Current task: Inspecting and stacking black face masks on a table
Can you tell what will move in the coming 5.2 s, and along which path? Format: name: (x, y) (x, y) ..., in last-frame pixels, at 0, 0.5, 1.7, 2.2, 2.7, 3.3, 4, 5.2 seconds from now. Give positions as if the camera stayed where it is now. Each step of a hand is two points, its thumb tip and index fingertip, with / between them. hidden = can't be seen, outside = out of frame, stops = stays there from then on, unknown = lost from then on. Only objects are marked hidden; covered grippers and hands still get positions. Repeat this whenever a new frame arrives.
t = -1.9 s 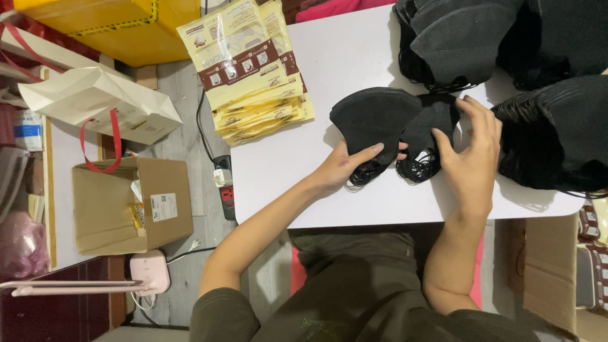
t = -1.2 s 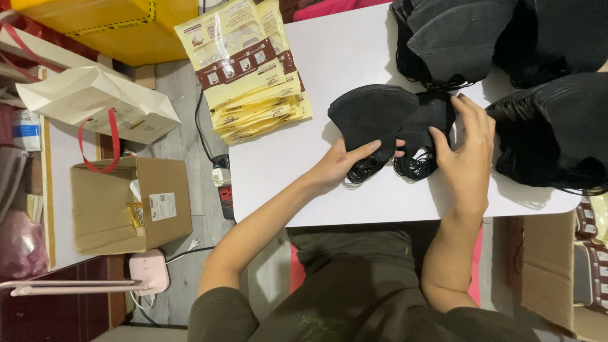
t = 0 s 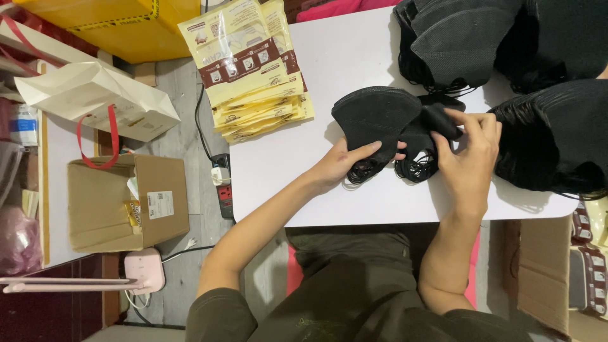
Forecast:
stack of black face masks: (375, 123) (371, 120) (370, 119) (370, 120) (375, 122) (381, 116) (384, 123) (385, 132)
black face mask: (434, 126) (434, 134) (452, 159) (421, 170) (390, 181) (376, 154) (381, 142) (383, 142)
left hand: (381, 143)/(400, 138) (378, 142)/(396, 135) (376, 142)/(395, 141) (377, 142)/(397, 141) (380, 146)/(399, 140) (379, 160)/(393, 154) (376, 178)/(385, 172) (378, 177)/(387, 174)
right hand: (438, 132)/(446, 112) (435, 136)/(456, 115) (496, 138)/(489, 152) (457, 164)/(463, 157) (422, 173)/(428, 173) (408, 145)/(416, 144) (414, 131)/(424, 139) (415, 130)/(430, 139)

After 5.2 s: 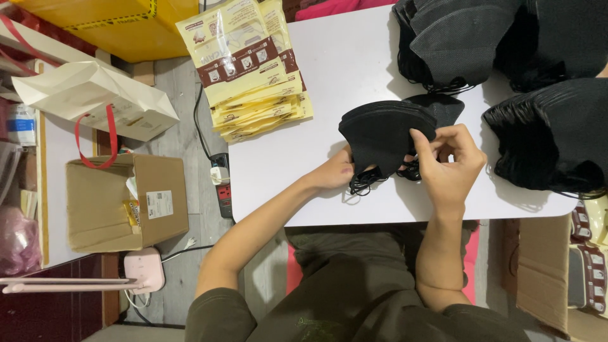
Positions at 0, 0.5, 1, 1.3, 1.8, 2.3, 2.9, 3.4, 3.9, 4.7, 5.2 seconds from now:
left hand: (379, 177)/(387, 174) (377, 170)/(384, 166) (377, 175)/(384, 167) (384, 179)/(392, 160) (365, 165)/(388, 157) (394, 183)/(405, 157) (389, 173)/(401, 157) (392, 172)/(405, 159) (388, 170)/(399, 158) (393, 173)/(406, 158) (388, 166)/(401, 155)
right hand: (416, 129)/(431, 138) (416, 128)/(438, 118) (414, 134)/(415, 140) (420, 132)/(424, 141) (414, 131)/(418, 142) (414, 135)/(422, 147) (417, 133)/(419, 141) (416, 133)/(414, 140) (403, 137)/(407, 140) (409, 135)/(412, 137) (409, 136)/(418, 133)

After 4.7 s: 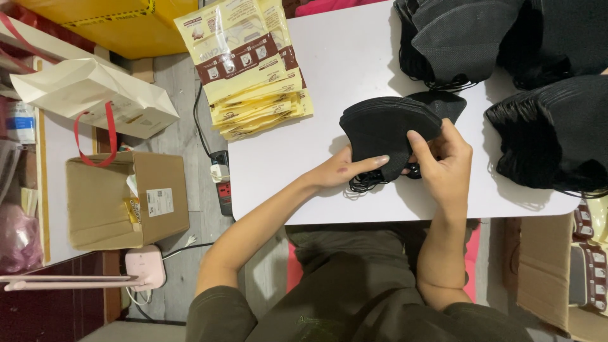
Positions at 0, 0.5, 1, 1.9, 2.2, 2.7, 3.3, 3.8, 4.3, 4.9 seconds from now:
stack of black face masks: (388, 131) (387, 130) (382, 126) (380, 124) stops
black face mask: (447, 105) (447, 105) (447, 105) (447, 105) (447, 105) (437, 123) stops
left hand: (394, 171)/(407, 156) (388, 164)/(402, 153) (383, 152)/(403, 153) (382, 148)/(405, 144) (382, 148)/(405, 140) (382, 148)/(405, 139) (381, 146)/(404, 139) stops
right hand: (410, 133)/(414, 135) (410, 133)/(419, 131) (455, 124)/(446, 126) (441, 121)/(447, 120) (438, 123)/(449, 118) (439, 125)/(452, 109) (439, 126)/(458, 102) (439, 129)/(462, 99) stops

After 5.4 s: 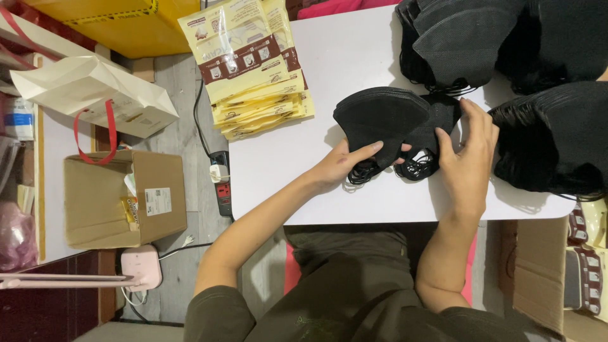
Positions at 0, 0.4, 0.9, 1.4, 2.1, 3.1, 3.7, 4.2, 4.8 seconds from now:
black face mask: (436, 123) (438, 122) (441, 119) (439, 121) (433, 132) (438, 142) (444, 150) (425, 170) (386, 207)
left hand: (381, 144)/(403, 141) (380, 142)/(403, 143) (380, 141)/(401, 138) (380, 141)/(401, 138) (375, 137)/(394, 130) (375, 136)/(394, 136) (375, 136)/(395, 138) stops
right hand: (442, 131)/(462, 101) (440, 131)/(464, 102) (440, 134)/(468, 100) (444, 125)/(465, 112) (445, 129)/(452, 130) (456, 132)/(466, 130) (483, 136)/(482, 138) (467, 152)/(462, 152) (421, 187)/(420, 184)

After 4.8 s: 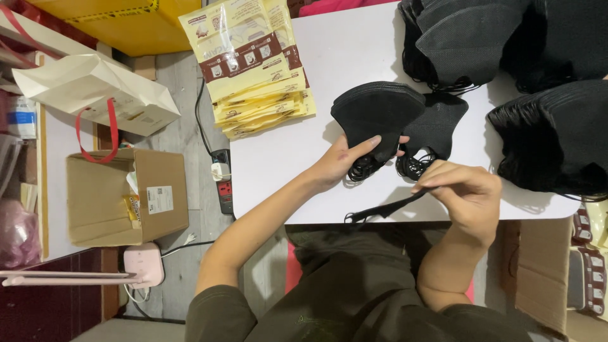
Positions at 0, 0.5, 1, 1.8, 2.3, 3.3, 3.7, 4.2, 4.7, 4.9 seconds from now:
stack of black face masks: (376, 118) (380, 119) (383, 120) (390, 119) (393, 126) (393, 136) stops
black face mask: (389, 207) (376, 188) (374, 166) (383, 144) (389, 144) (391, 145) hidden hidden hidden hidden
left hand: (380, 138)/(403, 137) (384, 137)/(400, 139) (387, 147)/(394, 144) (380, 172)/(390, 169) (378, 165)/(391, 161) (368, 156)/(381, 142) (351, 141)/(382, 137) (395, 174)/(404, 150) (394, 166)/(409, 155) (392, 170)/(406, 154)
right hand: (426, 187)/(424, 184) (411, 170)/(408, 170) (409, 157)/(414, 152) (420, 137)/(436, 142) (425, 133)/(443, 147) (425, 137)/(455, 123) (423, 133)/(451, 120) (425, 130)/(451, 117) stops

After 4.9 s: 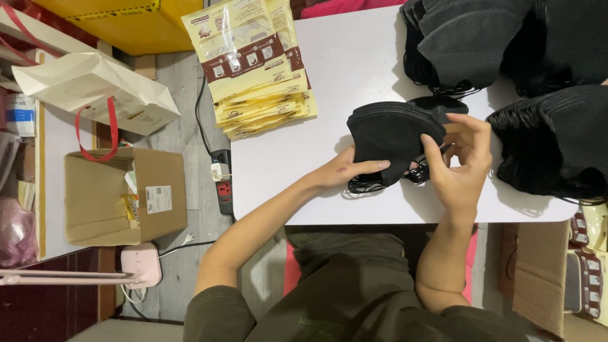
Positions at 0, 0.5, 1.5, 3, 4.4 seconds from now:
stack of black face masks: (393, 136) (393, 134) (388, 128) (386, 124) (370, 109)
left hand: (392, 172)/(406, 156) (391, 160)/(402, 152) (395, 150)/(405, 140) (394, 137)/(406, 137) (377, 120)/(391, 118)
right hand: (426, 133)/(452, 117) (424, 131)/(448, 115) (433, 137)/(446, 115) (432, 132)/(454, 107) (430, 135)/(458, 103)

